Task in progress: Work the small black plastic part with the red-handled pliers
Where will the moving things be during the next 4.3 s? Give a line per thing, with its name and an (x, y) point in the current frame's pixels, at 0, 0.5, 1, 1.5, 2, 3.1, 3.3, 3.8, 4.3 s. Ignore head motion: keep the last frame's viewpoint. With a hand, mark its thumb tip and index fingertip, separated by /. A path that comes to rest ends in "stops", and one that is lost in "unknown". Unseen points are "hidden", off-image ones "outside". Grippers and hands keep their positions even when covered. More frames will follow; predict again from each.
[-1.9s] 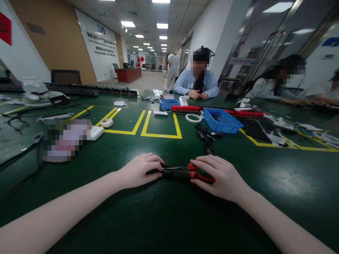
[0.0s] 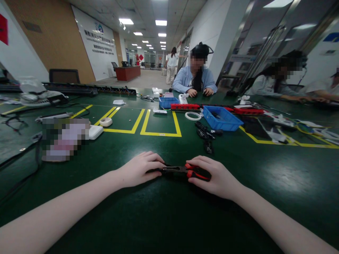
left hand: (159, 173)/(166, 170) (159, 174)/(165, 170) (159, 173)/(166, 169) (159, 173)/(165, 169) (159, 173)/(169, 165) (160, 172)/(167, 165) (160, 172)/(168, 163) (158, 172)/(169, 167) (158, 172)/(169, 163)

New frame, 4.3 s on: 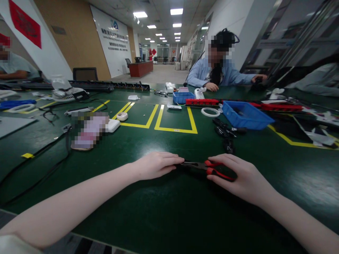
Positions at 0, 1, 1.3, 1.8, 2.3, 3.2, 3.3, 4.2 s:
red-handled needle-nose pliers: (207, 168) (207, 169) (209, 167) (210, 164) (208, 162) (205, 171) (206, 172) (203, 178)
small black plastic part: (181, 167) (183, 168) (183, 167) (186, 165) (183, 165) (175, 167) (178, 171) (178, 173)
left hand: (174, 168)/(185, 161) (175, 169)/(189, 164) (177, 169)/(190, 164) (176, 169)/(191, 164) (175, 169)/(188, 163) (177, 174)/(183, 171) (179, 178)/(185, 175) (180, 180)/(186, 179)
right hand: (212, 175)/(208, 161) (210, 179)/(205, 160) (214, 178)/(208, 158) (223, 174)/(208, 158) (218, 170)/(208, 152) (213, 176)/(204, 160) (210, 178)/(204, 161) (204, 186)/(202, 172)

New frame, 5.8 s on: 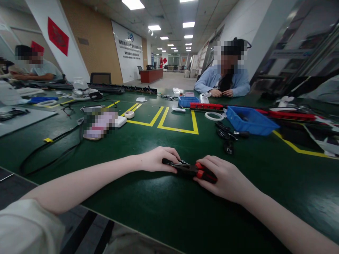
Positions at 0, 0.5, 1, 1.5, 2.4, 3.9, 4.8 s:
red-handled needle-nose pliers: (197, 171) (199, 165) (203, 151) (205, 150) (203, 143) (196, 153) (195, 154)
small black plastic part: (174, 164) (174, 162) (172, 153) (175, 155) (182, 154) (183, 157) (182, 157)
left hand: (176, 173)/(180, 169) (176, 170)/(181, 168) (173, 156)/(177, 154) (176, 160)/(178, 157) (189, 160)/(188, 154) (190, 165)/(185, 159) (191, 165)/(186, 159)
right hand: (198, 177)/(197, 166) (200, 172)/(198, 159) (201, 157)/(204, 151) (207, 156)/(207, 149) (209, 144)/(203, 142) (200, 153)/(199, 151) (200, 154)/(199, 152)

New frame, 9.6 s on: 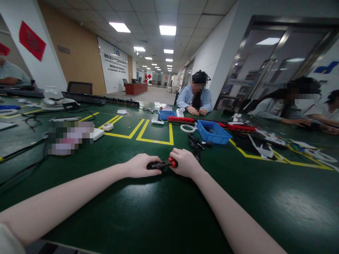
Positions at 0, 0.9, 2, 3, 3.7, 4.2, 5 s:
right hand: (170, 164)/(172, 162) (170, 164)/(172, 163) (169, 165)/(171, 162) (168, 166)/(171, 163) (165, 170)/(171, 162) (164, 160)/(171, 161) (166, 155)/(171, 161)

